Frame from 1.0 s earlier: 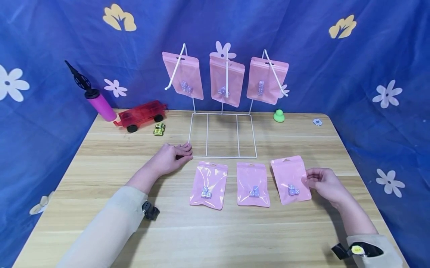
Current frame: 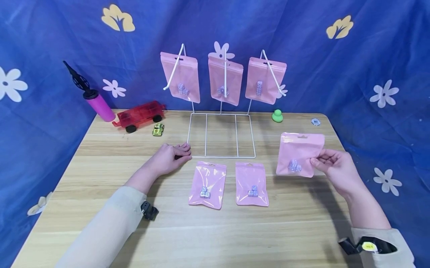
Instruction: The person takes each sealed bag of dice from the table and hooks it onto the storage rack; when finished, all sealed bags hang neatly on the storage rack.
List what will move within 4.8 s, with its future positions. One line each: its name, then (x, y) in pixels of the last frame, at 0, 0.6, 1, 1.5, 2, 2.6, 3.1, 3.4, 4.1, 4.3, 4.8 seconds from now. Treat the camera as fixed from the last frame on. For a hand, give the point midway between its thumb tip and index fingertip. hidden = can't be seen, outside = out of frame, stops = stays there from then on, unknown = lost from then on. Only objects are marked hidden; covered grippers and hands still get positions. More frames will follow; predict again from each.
pink sealed bag of dice: (298, 156) (293, 131) (287, 120) (280, 115) (274, 109) (270, 101) stops
right hand: (299, 159) (294, 135) (287, 124) (280, 121) (274, 114) (270, 105) (275, 115) (276, 132) (266, 159) (263, 165) (257, 176)

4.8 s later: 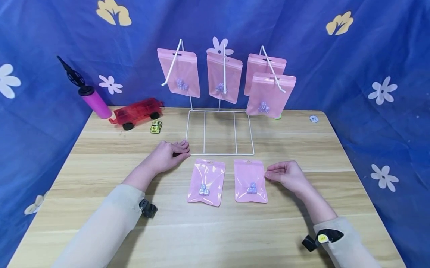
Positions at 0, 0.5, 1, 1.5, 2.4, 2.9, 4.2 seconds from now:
pink sealed bag of dice: (251, 181) (250, 181) (253, 176) (254, 170) (257, 144) (251, 131) (224, 118)
right hand: (256, 173) (253, 174) (254, 171) (256, 167) (260, 142) (256, 129) (231, 115)

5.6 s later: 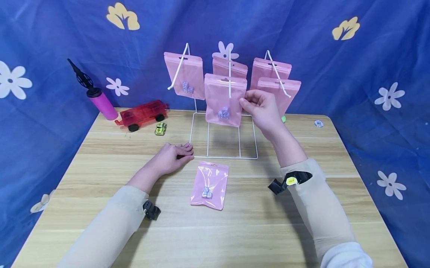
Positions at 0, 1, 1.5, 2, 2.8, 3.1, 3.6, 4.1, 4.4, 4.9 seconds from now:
pink sealed bag of dice: (210, 185) (210, 185) (210, 185) (210, 185) (209, 185) (208, 185) (207, 182) (204, 181) (202, 179) (197, 153)
right hand: (229, 100) (236, 126) (228, 160) (219, 179) (214, 180) (213, 179) (209, 176) (206, 180) (206, 177) (203, 151)

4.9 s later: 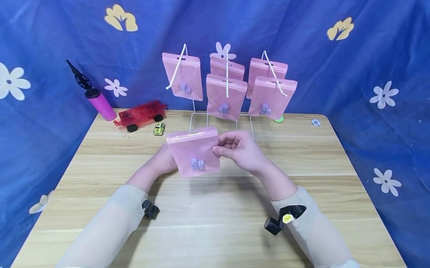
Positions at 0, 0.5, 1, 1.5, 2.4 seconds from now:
pink sealed bag of dice: (195, 152) (178, 128) (170, 115) (175, 110) (179, 96)
right hand: (201, 150) (187, 126) (174, 113) (179, 108) (182, 96)

